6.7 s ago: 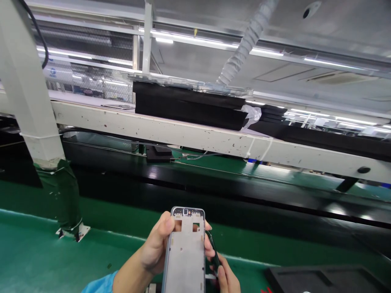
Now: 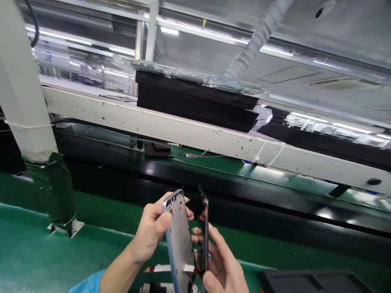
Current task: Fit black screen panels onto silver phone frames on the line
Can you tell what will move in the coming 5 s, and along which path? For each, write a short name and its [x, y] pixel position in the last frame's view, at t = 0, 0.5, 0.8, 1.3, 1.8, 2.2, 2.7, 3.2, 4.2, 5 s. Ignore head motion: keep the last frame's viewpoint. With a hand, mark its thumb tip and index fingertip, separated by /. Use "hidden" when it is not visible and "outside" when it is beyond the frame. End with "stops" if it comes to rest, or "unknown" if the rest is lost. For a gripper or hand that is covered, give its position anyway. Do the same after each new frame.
silver phone frame: [180, 247] [183, 246] [186, 247] [182, 245] [185, 247] [186, 248] [184, 247] [186, 247] [188, 246] [188, 245]
black screen panel: [203, 240] [203, 240] [202, 241] [204, 241] [196, 243] [194, 243] [189, 243] stops
left hand: [173, 211]/[192, 212] [177, 215]/[194, 221] [180, 216]/[195, 222] [177, 208]/[178, 202] [186, 215]/[185, 196] [187, 215]/[186, 198] [188, 219]/[186, 199] [189, 220]/[187, 199] [192, 230]/[189, 202] [194, 227]/[188, 202]
right hand: [207, 270]/[197, 222] [209, 271]/[198, 220] [205, 266]/[198, 219] [209, 257]/[200, 221] [197, 259]/[192, 218] [194, 258]/[190, 218] [188, 265]/[187, 219] [187, 266]/[187, 217] [191, 277]/[189, 223] [187, 274]/[187, 228]

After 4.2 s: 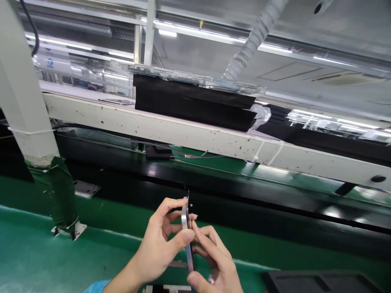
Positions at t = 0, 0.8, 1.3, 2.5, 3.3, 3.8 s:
silver phone frame: [188, 248] [188, 247] [188, 247] [190, 246] [191, 256] [191, 261]
black screen panel: [191, 246] [191, 245] [190, 246] [192, 246] [194, 256] [192, 261]
left hand: [192, 232]/[189, 204] [193, 229]/[188, 204] [193, 227]/[188, 196] [195, 222]/[190, 201] [179, 204]/[190, 195] [173, 202]/[192, 197]
right hand: [191, 279]/[189, 224] [188, 276]/[187, 230] [189, 278]/[186, 230] [192, 263]/[183, 234] [196, 247]/[185, 225] [193, 256]/[187, 227]

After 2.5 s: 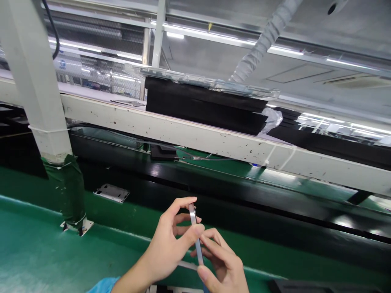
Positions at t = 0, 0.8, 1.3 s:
silver phone frame: [199, 247] [199, 257] [199, 262]
black screen panel: [200, 247] [202, 257] [200, 262]
left hand: [204, 223]/[198, 202] [188, 205]/[198, 196] [181, 202]/[199, 199]
right hand: [200, 263]/[190, 234] [204, 248]/[192, 226] [201, 257]/[194, 228]

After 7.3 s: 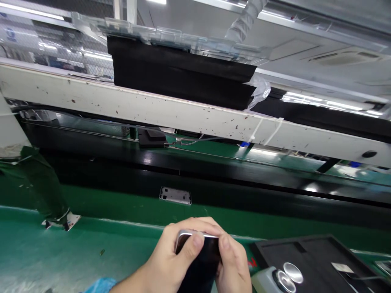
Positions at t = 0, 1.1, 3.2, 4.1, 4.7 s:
silver phone frame: [197, 267] [159, 239] [160, 242] [197, 257] [152, 218]
black screen panel: [198, 267] [159, 239] [160, 242] [197, 257] [152, 218]
left hand: [208, 232]/[235, 237] [139, 177]/[159, 182] [149, 193]/[174, 199] [194, 213]/[215, 228] [119, 170]/[141, 167]
right hand: [217, 233]/[184, 233] [179, 266]/outside unknown

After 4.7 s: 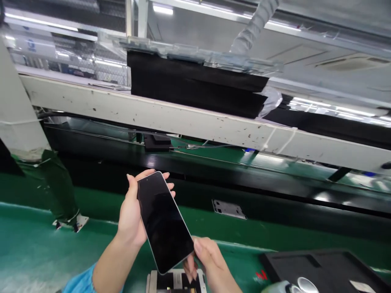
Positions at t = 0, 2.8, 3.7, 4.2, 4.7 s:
silver phone frame: [164, 222] [223, 246] [152, 220] [164, 203] hidden
black screen panel: [164, 222] [219, 246] [174, 212] [162, 203] hidden
right hand: [192, 237]/[192, 275] [269, 266]/[215, 226] [160, 270]/[167, 235] [160, 253]/[164, 251] [292, 252]/[300, 281]

